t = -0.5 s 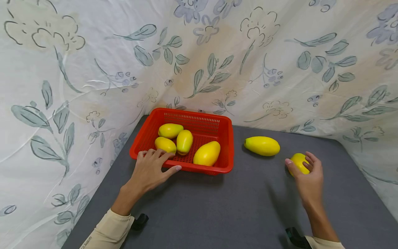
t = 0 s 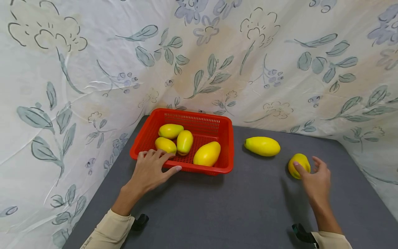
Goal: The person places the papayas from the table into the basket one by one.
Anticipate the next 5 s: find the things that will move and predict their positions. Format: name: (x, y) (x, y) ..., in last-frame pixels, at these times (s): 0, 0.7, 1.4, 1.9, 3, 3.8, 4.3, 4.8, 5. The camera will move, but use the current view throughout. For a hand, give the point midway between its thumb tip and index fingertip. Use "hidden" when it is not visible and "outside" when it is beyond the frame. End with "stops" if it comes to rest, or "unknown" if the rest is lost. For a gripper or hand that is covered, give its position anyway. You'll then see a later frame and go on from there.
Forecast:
short plump yellow papaya: (299, 166) (299, 166) (298, 167) (296, 163) (275, 150) (251, 148) (239, 148) (213, 153) (213, 153)
right hand: (310, 160) (306, 163) (306, 166) (305, 163) (283, 151) (257, 149) (245, 150) (243, 151) (248, 150)

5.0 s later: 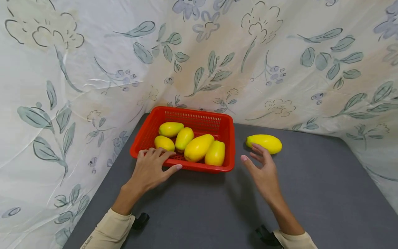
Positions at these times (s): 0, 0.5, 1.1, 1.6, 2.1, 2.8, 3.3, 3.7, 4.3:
right hand: (249, 150) (260, 152) (269, 151) (280, 146) (281, 144) (279, 140) (275, 139) (274, 138) (271, 142)

